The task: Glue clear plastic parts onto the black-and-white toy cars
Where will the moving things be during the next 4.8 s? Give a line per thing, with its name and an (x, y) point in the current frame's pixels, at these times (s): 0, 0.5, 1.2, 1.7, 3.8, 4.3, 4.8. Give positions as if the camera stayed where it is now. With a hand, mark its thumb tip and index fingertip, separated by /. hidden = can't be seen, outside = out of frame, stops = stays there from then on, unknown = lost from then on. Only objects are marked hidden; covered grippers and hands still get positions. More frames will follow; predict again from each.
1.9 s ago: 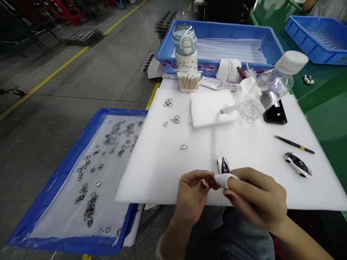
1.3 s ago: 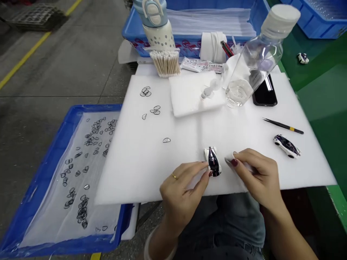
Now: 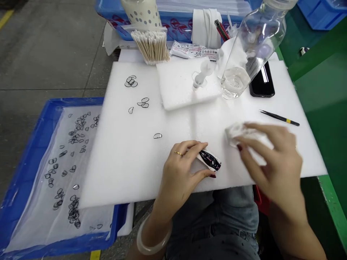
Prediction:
black-and-white toy car: (209, 160) (209, 158) (342, 150) outside stops
black-and-white toy car: (284, 139) (284, 139) (284, 139) (275, 137) (222, 161) (222, 162) (220, 169)
white wiping cloth: (241, 134) (225, 144) (246, 112) stops
glue syringe: (201, 76) (201, 76) (201, 76) (201, 76) (280, 161) hidden hidden
left hand: (214, 170)/(206, 144) (203, 161)/(198, 143) (194, 159)/(194, 151) (199, 162)/(200, 150) (225, 165)/(223, 157) (226, 166)/(223, 154) (220, 174)/(222, 154)
right hand: (240, 148)/(234, 140) (237, 147)/(223, 137) (321, 149)/outside (271, 144)/(278, 124) (249, 152)/(274, 175) unknown

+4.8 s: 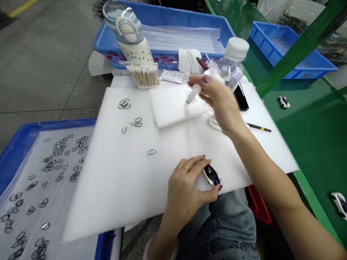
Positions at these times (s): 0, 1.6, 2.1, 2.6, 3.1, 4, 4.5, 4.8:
black-and-white toy car: (211, 176) (210, 167) (210, 167) (211, 172) (207, 169) stops
black-and-white toy car: (284, 102) (284, 102) (284, 102) (284, 102) (284, 102) (278, 110) (274, 111) (274, 111)
glue syringe: hidden hidden hidden (260, 70) (176, 84) stops
white foam block: (178, 105) (178, 105) (178, 105) (178, 105) (178, 105) (174, 102) (175, 101) (174, 99)
left hand: (212, 181)/(212, 162) (213, 169)/(209, 160) (213, 169)/(209, 161) (214, 179)/(210, 161) (186, 144)/(173, 124) (164, 118)/(152, 106) (162, 119)/(150, 108) (155, 115)/(141, 103)

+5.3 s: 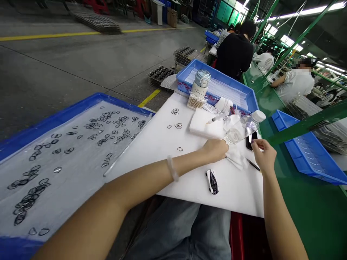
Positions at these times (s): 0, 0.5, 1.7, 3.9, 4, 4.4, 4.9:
white wiping cloth: (236, 157) (233, 151) (282, 162) (273, 125) (261, 134) (205, 171) (209, 180)
clear plastic window part: (179, 149) (179, 149) (179, 149) (208, 174) (204, 174) (200, 172) (205, 176)
left hand: (227, 154)/(225, 152) (246, 142)/(242, 139) (225, 130)/(223, 127) (212, 173)/(209, 172) (209, 171)/(207, 171) (208, 171)/(204, 170) (208, 173)/(204, 173)
right hand: (249, 141)/(249, 141) (247, 145)/(241, 152) (304, 147)/(291, 150) (284, 113)/(283, 121) unknown

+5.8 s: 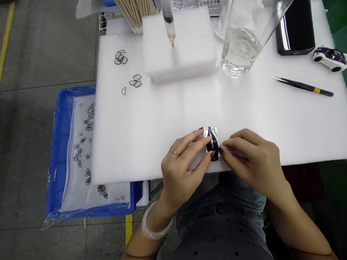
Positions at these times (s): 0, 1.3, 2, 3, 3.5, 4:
black-and-white toy car: (212, 144) (217, 148) (218, 146) outside outside hidden
black-and-white toy car: (330, 58) (330, 58) (330, 58) outside (204, 142) (221, 148)
white wiping cloth: (223, 150) (230, 148) (267, 126) (316, 119) stops
glue syringe: (168, 14) (168, 14) (168, 14) (168, 14) (168, 14) (179, 2)
right hand: (223, 147)/(222, 147) (228, 151)/(221, 148) (252, 130)/(250, 110) (345, 72)/outside (223, 133)/(200, 124) (173, 53)/(179, 45)

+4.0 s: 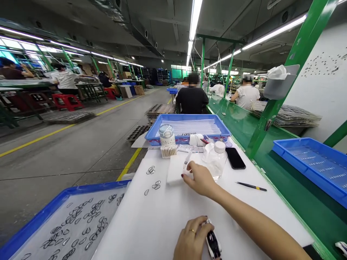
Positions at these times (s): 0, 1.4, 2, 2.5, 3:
black-and-white toy car: (213, 244) (207, 230) (207, 232) (208, 232) (210, 235)
glue syringe: (188, 159) (229, 209) (226, 212) hidden hidden
left hand: (214, 255)/(212, 229) (211, 235)/(205, 226) (210, 237)/(206, 228) (212, 237)/(206, 226) (212, 244)/(207, 229)
right hand: (183, 175)/(186, 170) (224, 202)/(235, 227) (214, 204)/(232, 227) unknown

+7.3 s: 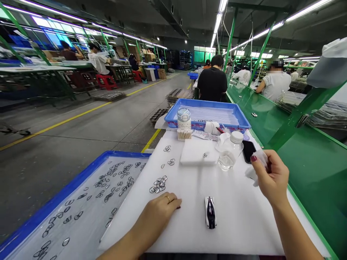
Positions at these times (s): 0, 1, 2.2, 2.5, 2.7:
white wiping cloth: (256, 165) (217, 224) (211, 228) (214, 237) (212, 238)
left hand: (172, 204)/(182, 207) (202, 212)/(202, 209) (199, 210)/(200, 207) (205, 222)/(205, 211) (203, 223)/(204, 215)
right hand: (251, 157)/(253, 160) (215, 220)/(209, 218) (212, 216)/(209, 216) (207, 212)/(207, 223) (205, 213)/(211, 229)

